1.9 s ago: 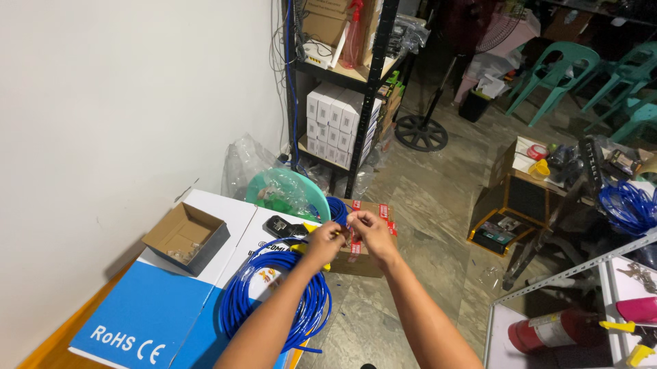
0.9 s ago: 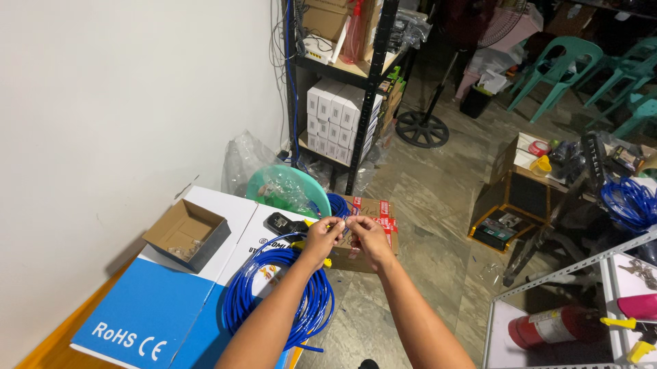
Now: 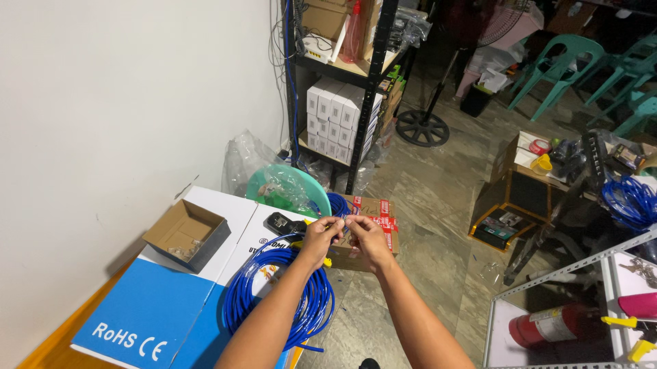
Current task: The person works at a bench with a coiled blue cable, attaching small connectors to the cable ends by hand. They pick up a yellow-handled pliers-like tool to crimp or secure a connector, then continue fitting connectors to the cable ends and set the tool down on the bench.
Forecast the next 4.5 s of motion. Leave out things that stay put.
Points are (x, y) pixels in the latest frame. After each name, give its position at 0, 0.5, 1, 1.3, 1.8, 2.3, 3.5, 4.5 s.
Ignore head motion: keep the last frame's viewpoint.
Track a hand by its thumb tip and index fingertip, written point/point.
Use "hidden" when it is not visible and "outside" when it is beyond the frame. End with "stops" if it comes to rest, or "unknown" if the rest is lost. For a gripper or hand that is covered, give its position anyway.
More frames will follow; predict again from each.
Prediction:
right hand: (350, 222)/(348, 221) (352, 219)/(350, 219) (351, 217)/(350, 219) (351, 217)/(350, 219) (352, 218)/(350, 219) (352, 220)/(349, 218) (351, 221)/(353, 225) (361, 233)/(355, 227)

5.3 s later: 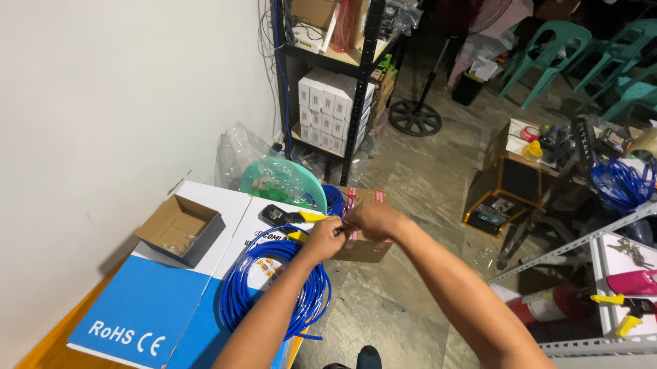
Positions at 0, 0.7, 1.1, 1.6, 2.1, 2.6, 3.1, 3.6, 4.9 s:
left hand: (346, 232)/(346, 229) (337, 217)/(337, 218) stops
right hand: (358, 229)/(350, 227) (351, 208)/(346, 210) (342, 208)/(340, 212) (340, 214)/(340, 216) (344, 213)/(349, 213) (353, 201)/(352, 206) (338, 210)/(337, 218) stops

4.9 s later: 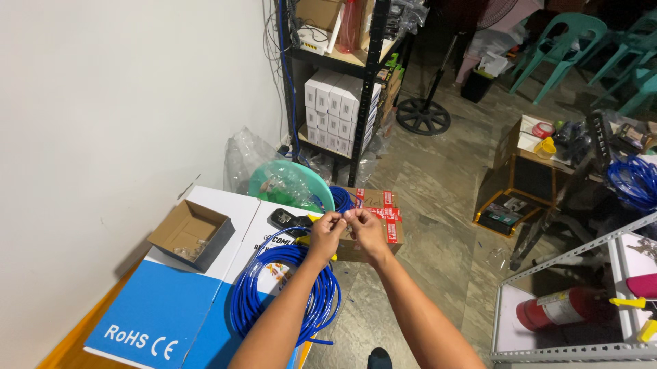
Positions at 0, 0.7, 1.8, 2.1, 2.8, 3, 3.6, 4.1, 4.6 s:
right hand: (348, 215)/(347, 220) (352, 211)/(353, 216) (364, 200)/(364, 205) (359, 206)/(354, 207) (340, 207)/(340, 216) (343, 210)/(346, 214) (347, 210)/(341, 211) (348, 210)/(342, 214) (341, 210)/(343, 219)

